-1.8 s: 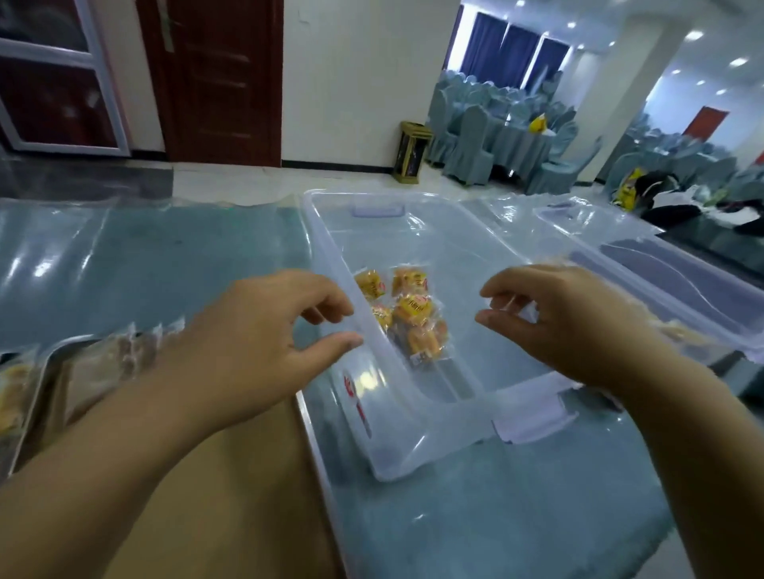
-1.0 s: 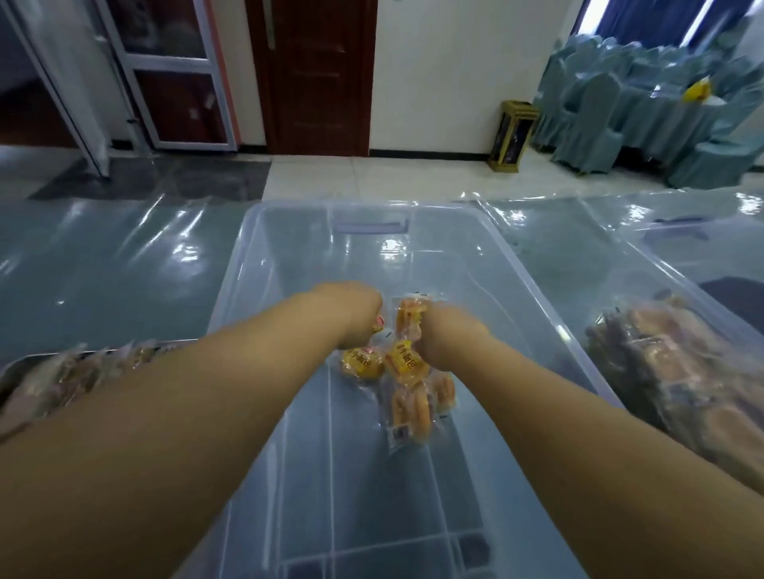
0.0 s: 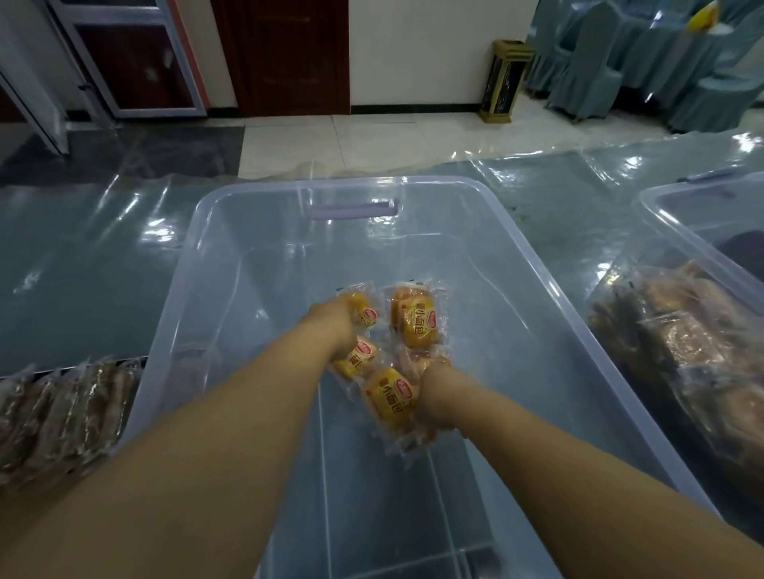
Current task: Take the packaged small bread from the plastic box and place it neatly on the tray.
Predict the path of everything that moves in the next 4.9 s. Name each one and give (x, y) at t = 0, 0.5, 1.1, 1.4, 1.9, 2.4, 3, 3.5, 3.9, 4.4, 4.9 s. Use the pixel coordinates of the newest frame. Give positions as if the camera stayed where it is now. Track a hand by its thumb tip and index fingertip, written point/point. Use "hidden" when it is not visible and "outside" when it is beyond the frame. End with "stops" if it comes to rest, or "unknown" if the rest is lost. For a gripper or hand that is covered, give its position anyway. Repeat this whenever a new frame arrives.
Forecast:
small bread in clear yellow wrapper: (359, 309) (366, 308) (343, 279) (181, 205) hidden hidden hidden outside outside outside outside
small bread in clear yellow wrapper: (356, 358) (359, 331) (344, 315) (205, 306) hidden hidden hidden outside outside outside outside
small bread in clear yellow wrapper: (390, 395) (400, 372) (416, 330) (380, 294) hidden outside outside outside outside outside outside
left hand: (337, 340)/(334, 326) (342, 315)/(347, 294) (340, 294)/(331, 271) (201, 267)/(137, 180) unknown
right hand: (416, 412)/(422, 395) (429, 372)/(427, 356) (458, 323)/(459, 326) (438, 304)/(434, 276) unknown

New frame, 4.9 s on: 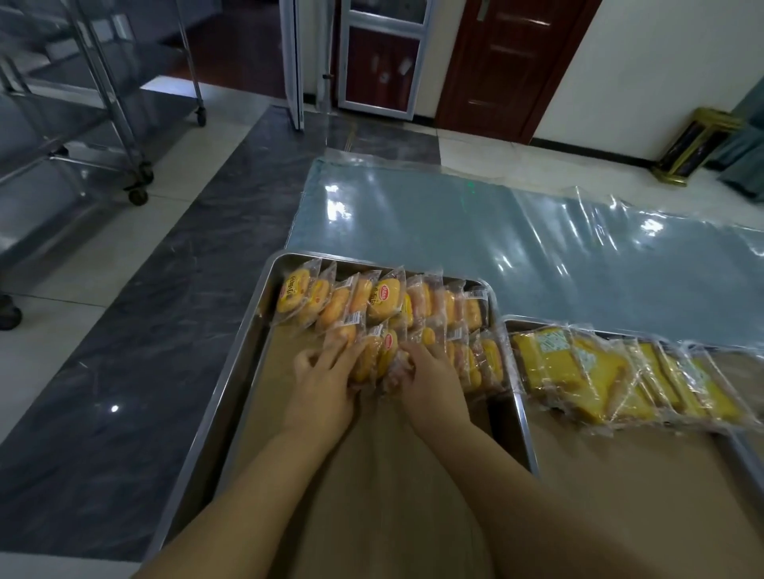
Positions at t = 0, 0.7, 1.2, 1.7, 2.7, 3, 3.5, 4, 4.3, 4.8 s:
small bread in clear yellow wrapper: (344, 337) (334, 351) stops
left hand: (351, 381)/(361, 332) (411, 457)/(403, 410) outside outside outside outside outside outside outside outside
right hand: (402, 363)/(399, 335) (526, 458)/(525, 423) outside outside outside outside outside outside outside outside

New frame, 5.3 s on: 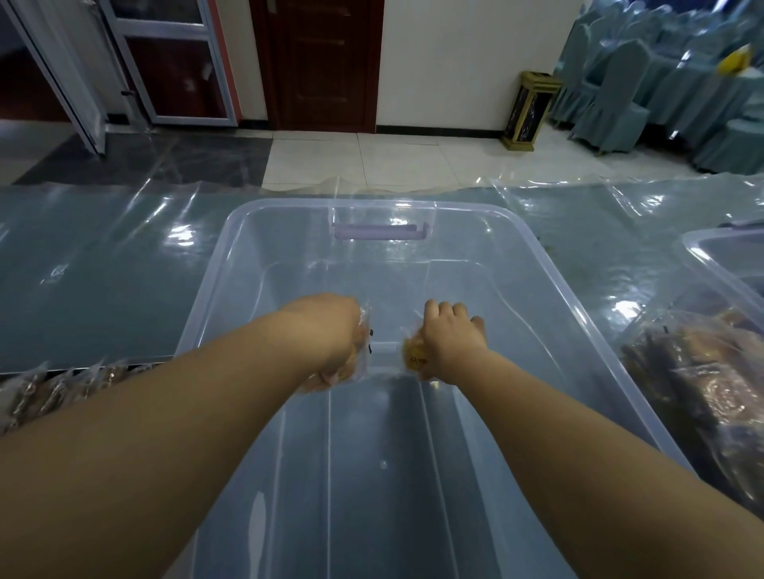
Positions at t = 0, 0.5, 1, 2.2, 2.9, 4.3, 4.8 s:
small bread in clear yellow wrapper: (347, 362) (336, 352) hidden hidden outside outside outside
small bread in clear yellow wrapper: hidden (343, 313) hidden hidden outside outside outside
small bread in clear yellow wrapper: (417, 352) (429, 341) (258, 473) outside outside outside outside
small bread in clear yellow wrapper: (419, 342) (408, 370) hidden outside outside hidden hidden
left hand: (330, 374)/(346, 344) (344, 369)/(336, 314) unknown
right hand: (424, 363)/(430, 312) (431, 372)/(447, 318) outside/(273, 403) outside outside outside outside

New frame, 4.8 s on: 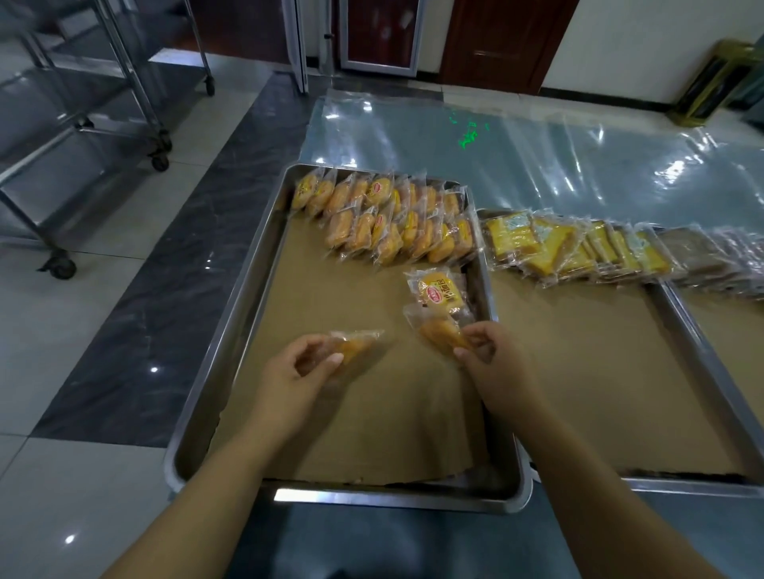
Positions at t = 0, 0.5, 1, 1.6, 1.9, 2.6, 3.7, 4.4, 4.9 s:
small bread in clear yellow wrapper: (441, 331) (433, 380) (424, 378) (437, 409) (437, 416) (456, 452) stops
small bread in clear yellow wrapper: (349, 346) (341, 383) (342, 384) (348, 393) (351, 401) (364, 451) stops
small bread in clear yellow wrapper: (438, 291) (438, 291) (438, 291) (438, 291) (438, 291) (438, 291) (376, 318) (352, 342) (328, 352)
small bread in clear yellow wrapper: hidden (442, 319) (442, 319) (442, 319) (442, 319) (442, 319) (434, 292) (415, 330) (425, 354)
left hand: (340, 358)/(339, 341) (337, 384)/(338, 358) (331, 392)/(336, 354) (359, 404)/(362, 380) (355, 410)/(367, 394) (398, 402)/(389, 373) (348, 303)/(362, 293) (349, 328)/(350, 309) (333, 350)/(326, 318)
right hand: (453, 351)/(456, 334) (443, 409)/(439, 373) (413, 394)/(414, 368) (427, 421)/(447, 393) (430, 428)/(440, 400) (454, 399)/(459, 383) (440, 293)/(441, 271) (435, 321)/(438, 318) (416, 343)/(429, 319)

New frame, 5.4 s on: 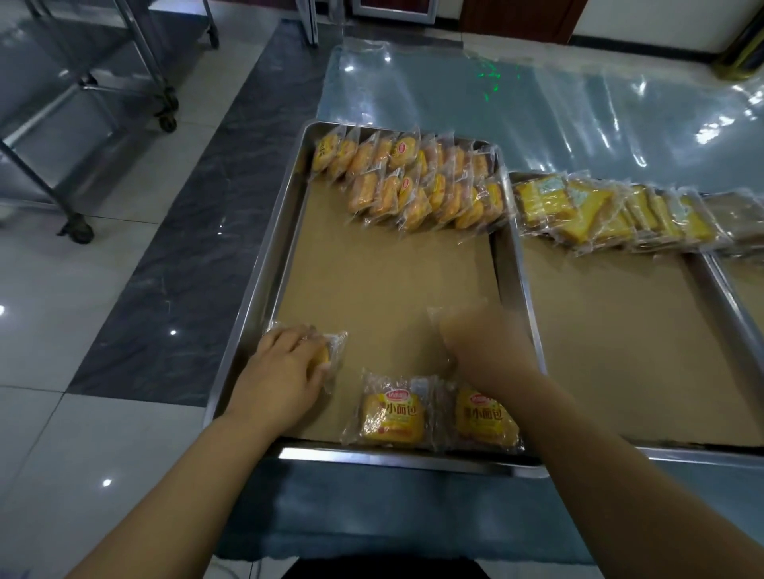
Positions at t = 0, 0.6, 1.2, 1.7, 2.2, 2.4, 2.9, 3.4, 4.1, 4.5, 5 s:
small bread in clear yellow wrapper: (363, 192) (363, 192) (363, 192) (367, 193) (353, 208) (344, 239) (347, 263) (342, 268) (328, 321) (325, 354) (316, 368)
small bread in clear yellow wrapper: (387, 196) (387, 196) (387, 196) (389, 196) (392, 204) (396, 210) (419, 276) (410, 279) (397, 323) (402, 357) (406, 369)
small bread in clear yellow wrapper: (313, 353) (310, 397) (301, 414) stops
small bread in clear yellow wrapper: (451, 330) (465, 362) (477, 362) stops
left hand: (327, 358)/(328, 328) (334, 411)/(323, 379) (339, 296)/(333, 281) (370, 212)/(367, 173) (335, 199)/(332, 184) (314, 213)/(312, 192) (338, 260)/(345, 235) (345, 269)/(344, 243) (333, 319)/(330, 283) (332, 357)/(335, 316) (375, 246)/(372, 223)
right hand: (448, 334)/(465, 317) (462, 366)/(468, 345) (432, 275)/(439, 262) (385, 198)/(403, 206) (409, 199)/(406, 204) (416, 204)/(413, 206) (458, 280)/(444, 280) (398, 264)/(405, 266) (386, 319)/(383, 299) (381, 353)/(379, 330) (419, 235)/(426, 220)

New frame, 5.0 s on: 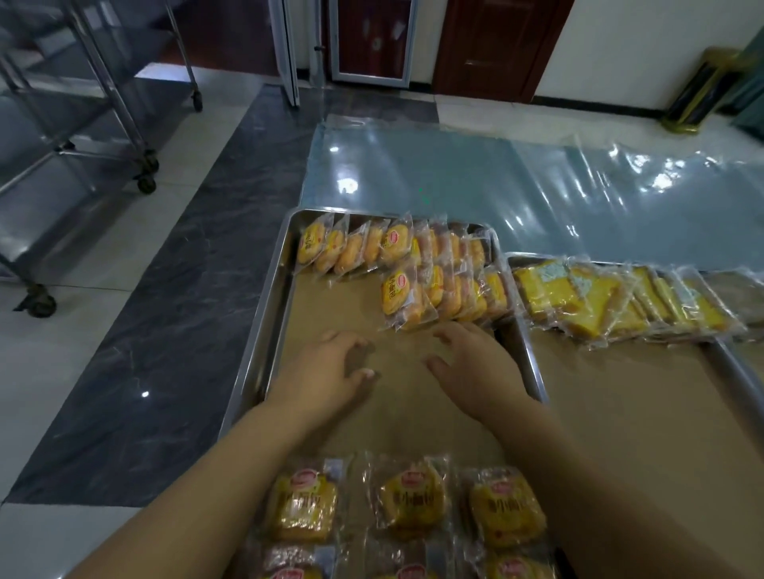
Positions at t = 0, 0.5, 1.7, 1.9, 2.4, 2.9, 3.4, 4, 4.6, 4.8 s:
small bread in clear yellow wrapper: (396, 291) (393, 289) (321, 380) (310, 405) (312, 430) (316, 378) stops
small bread in clear yellow wrapper: (413, 309) (416, 303) (410, 366) (400, 391) (400, 418) stops
small bread in clear yellow wrapper: (434, 284) (434, 284) (434, 284) (434, 284) (434, 284) (434, 284) (426, 297) (351, 331) (347, 330) (344, 330)
small bread in clear yellow wrapper: (452, 296) (452, 296) (452, 296) (452, 296) (452, 296) (452, 296) (454, 304) (440, 342) (442, 346) (451, 361)
left hand: (374, 367)/(369, 336) (388, 331)/(400, 284) (331, 394)/(329, 364) (327, 417)/(321, 382) (331, 413)/(326, 378) (424, 311)/(417, 294) (432, 314)/(423, 280) (329, 353)/(342, 309) (355, 350)/(364, 322) (353, 352)/(360, 325)
right hand: (423, 352)/(429, 330) (430, 317)/(428, 313) (407, 388)/(401, 366) (394, 411)/(389, 390) (409, 403)/(411, 380) (465, 292)/(471, 280) (475, 309)/(472, 287) (468, 366)/(453, 366) (439, 364)/(435, 338) (445, 352)/(451, 346)

